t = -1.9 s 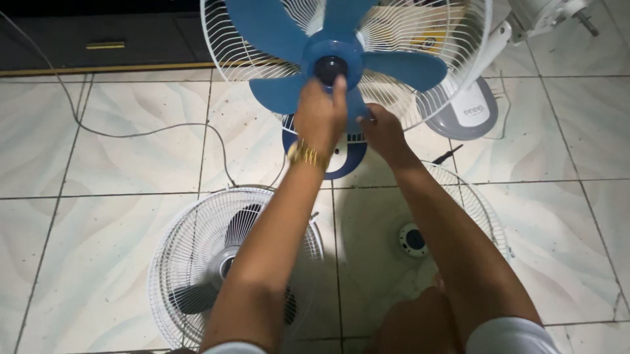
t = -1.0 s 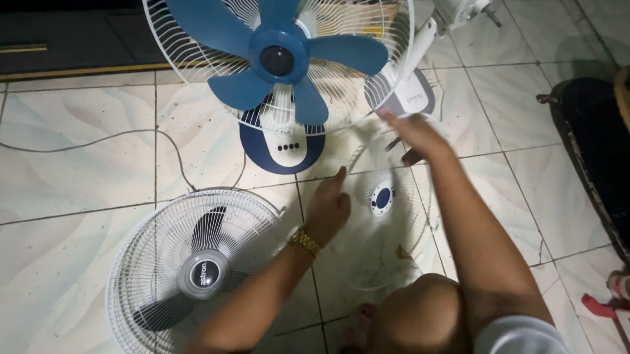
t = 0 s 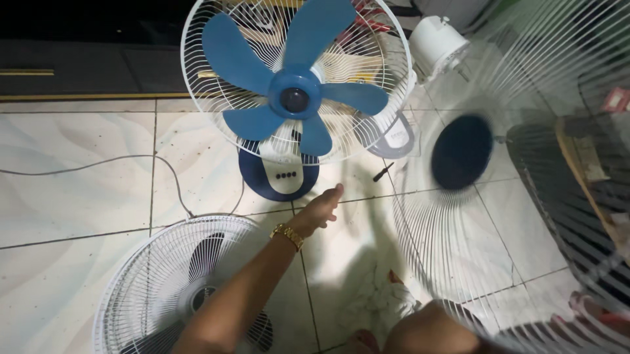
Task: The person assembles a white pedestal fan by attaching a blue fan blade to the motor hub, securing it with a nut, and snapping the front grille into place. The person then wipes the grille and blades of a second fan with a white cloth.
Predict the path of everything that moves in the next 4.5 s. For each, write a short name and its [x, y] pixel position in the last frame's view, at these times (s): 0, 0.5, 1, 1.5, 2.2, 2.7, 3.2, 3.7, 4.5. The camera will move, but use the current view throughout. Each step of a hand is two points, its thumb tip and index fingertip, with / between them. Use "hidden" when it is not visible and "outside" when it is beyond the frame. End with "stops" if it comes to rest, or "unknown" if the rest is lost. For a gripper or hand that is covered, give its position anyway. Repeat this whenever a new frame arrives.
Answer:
white front grille with blue center cap: [482, 157] [380, 190] [308, 136] [289, 125] [307, 188] [323, 74] [313, 96] [303, 100] [303, 102]
left hand: [340, 187]/[339, 194] [252, 163]/[269, 163] [168, 142]/[191, 138] [152, 137]/[172, 152] [288, 128]/[268, 134] [164, 135]/[170, 137] [242, 147]/[206, 129] [226, 141]/[187, 111] [213, 123]/[180, 78]
right hand: [559, 185]/[548, 150] [521, 178]/[494, 138] [427, 118]/[423, 109] [415, 113]/[407, 102] [376, 116]/[380, 122] [430, 114]/[414, 95] [380, 162]/[368, 163] [362, 178]/[345, 174] [343, 189]/[327, 185]

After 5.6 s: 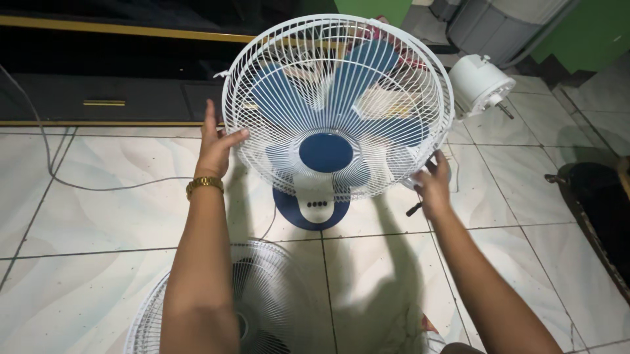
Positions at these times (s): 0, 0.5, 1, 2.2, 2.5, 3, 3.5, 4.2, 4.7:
left hand: [246, 133]/[209, 100] [238, 123]/[227, 111] [270, 122]/[211, 82] [259, 132]/[212, 95] [259, 132]/[213, 93] [259, 132]/[216, 94] [265, 139]/[221, 91] [265, 139]/[219, 92] [263, 144]/[232, 123]
right hand: [418, 175]/[437, 154] [422, 157]/[433, 137] [423, 158]/[440, 136] [447, 126]/[436, 127] [446, 118]/[432, 118] [445, 120]/[443, 126] [472, 61]/[419, 79] [501, 81]/[456, 101] [385, 175]/[369, 186]

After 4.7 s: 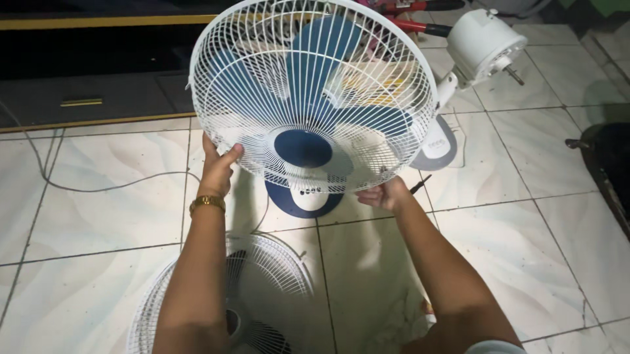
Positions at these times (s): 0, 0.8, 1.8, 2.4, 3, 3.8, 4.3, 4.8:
white front grille with blue center cap: [310, 108] [256, 116] [261, 144] [278, 134] [302, 121] [297, 120] [296, 124] [273, 138]
pedestal fan with blue blades and blue base: [309, 113] [265, 122] [272, 146] [278, 140] [294, 125] [293, 123] [291, 127] [290, 135]
white front grille with gray center cap: [224, 317] [224, 317] [224, 317] [224, 317] [224, 317] [224, 317] [224, 317] [194, 330]
black three-blade fan propeller: [226, 323] [226, 323] [226, 323] hidden hidden hidden hidden [205, 330]
left hand: [241, 146]/[210, 125] [291, 171]/[234, 137] [310, 108]/[282, 57] [311, 87]/[285, 30] [220, 164]/[235, 165] [216, 162]/[230, 161] [215, 164]/[232, 155] [174, 250]/[152, 259]
right hand: [378, 168]/[363, 180] [350, 164]/[334, 160] [347, 163]/[328, 154] [407, 143]/[385, 124] [342, 131]/[397, 85] [347, 130]/[400, 83] [342, 131]/[396, 87] [273, 237]/[271, 210]

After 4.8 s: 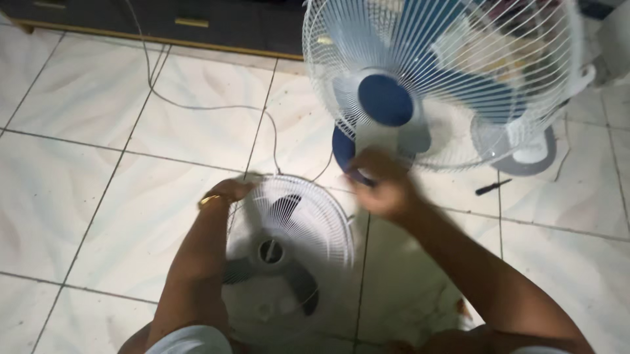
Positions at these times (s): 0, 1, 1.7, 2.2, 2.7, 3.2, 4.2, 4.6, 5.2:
white front grille with gray center cap: [271, 251] [425, 259] [527, 200] [567, 216] [584, 243] outside outside outside outside
white rear wire grille: [273, 258] [420, 267] [516, 207] [567, 209] [595, 220] [629, 165] stops
black three-blade fan propeller: [271, 256] [421, 267] [513, 209] [555, 220] [584, 233] [613, 190] stops
white cloth with orange patch: hidden hidden hidden [406, 270] [406, 270] [406, 270] [486, 283] outside [617, 213]
left hand: [257, 181]/[237, 185] [349, 229]/[336, 222] [468, 153]/[456, 166] [519, 150]/[515, 164] [571, 181]/[555, 178] [568, 166]/[628, 162] [585, 89]/[593, 89] [606, 96]/[611, 104] [608, 110]/[621, 110]
right hand: [357, 190]/[362, 162] [501, 275]/[502, 277] [594, 235]/[594, 253] outside outside outside [539, 215]/[535, 223] outside outside

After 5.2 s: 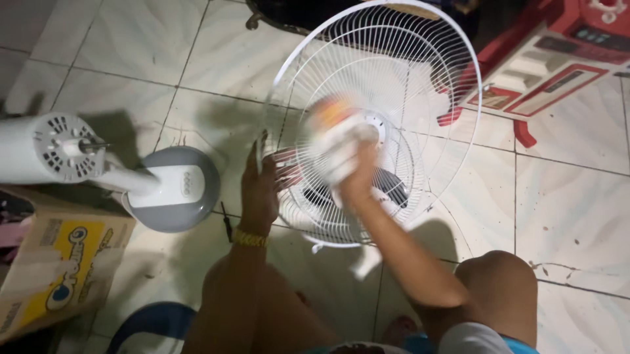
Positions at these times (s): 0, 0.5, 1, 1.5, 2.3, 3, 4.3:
white front grille with gray center cap: [366, 128] [361, 143] [376, 125] [358, 124] [343, 116] [347, 114] [368, 148]
white cloth with orange patch: [340, 138] [310, 182] [435, 111] [352, 188] [395, 78] [350, 154] [313, 136]
left hand: [271, 160]/[266, 137] [278, 164]/[271, 144] [268, 157]/[267, 132] [267, 155]/[260, 130] [241, 164]/[233, 133] [252, 161]/[249, 139] [269, 165]/[264, 146]
right hand: [355, 146]/[358, 139] [307, 205]/[291, 178] [424, 149]/[440, 124] [364, 196]/[368, 173] [412, 106]/[442, 70] [354, 171]/[361, 141] [324, 103]/[326, 92]

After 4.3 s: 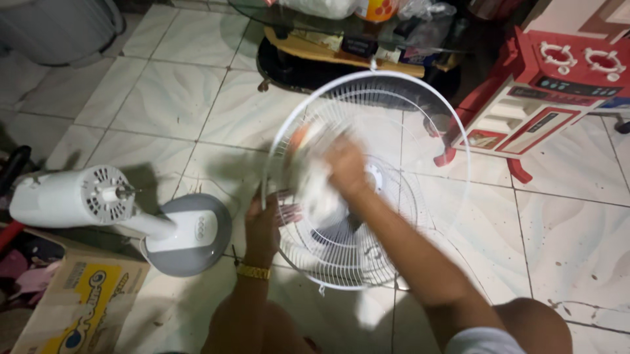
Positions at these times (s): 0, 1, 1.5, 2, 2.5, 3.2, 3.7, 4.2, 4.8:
white front grille with gray center cap: [364, 179] [307, 139] [343, 168] [330, 166] [330, 187] [336, 180] [327, 141] [419, 169] [492, 231]
white cloth with orange patch: [315, 172] [325, 217] [420, 212] [341, 173] [398, 140] [405, 160] [348, 202] [525, 216] [453, 207]
left hand: [275, 195]/[271, 180] [252, 185]/[247, 163] [228, 174]/[242, 182] [242, 176]/[254, 191] [238, 184]/[246, 198] [241, 183]/[250, 198] [233, 181]/[247, 192] [365, 204]/[353, 188] [439, 274]/[440, 272]
right hand: [324, 140]/[325, 131] [327, 231]/[333, 203] [436, 202]/[423, 187] [332, 203]/[343, 176] [392, 146]/[380, 153] [409, 156]/[425, 141] [333, 238]/[332, 212] [575, 219]/[578, 212] [486, 189]/[470, 188]

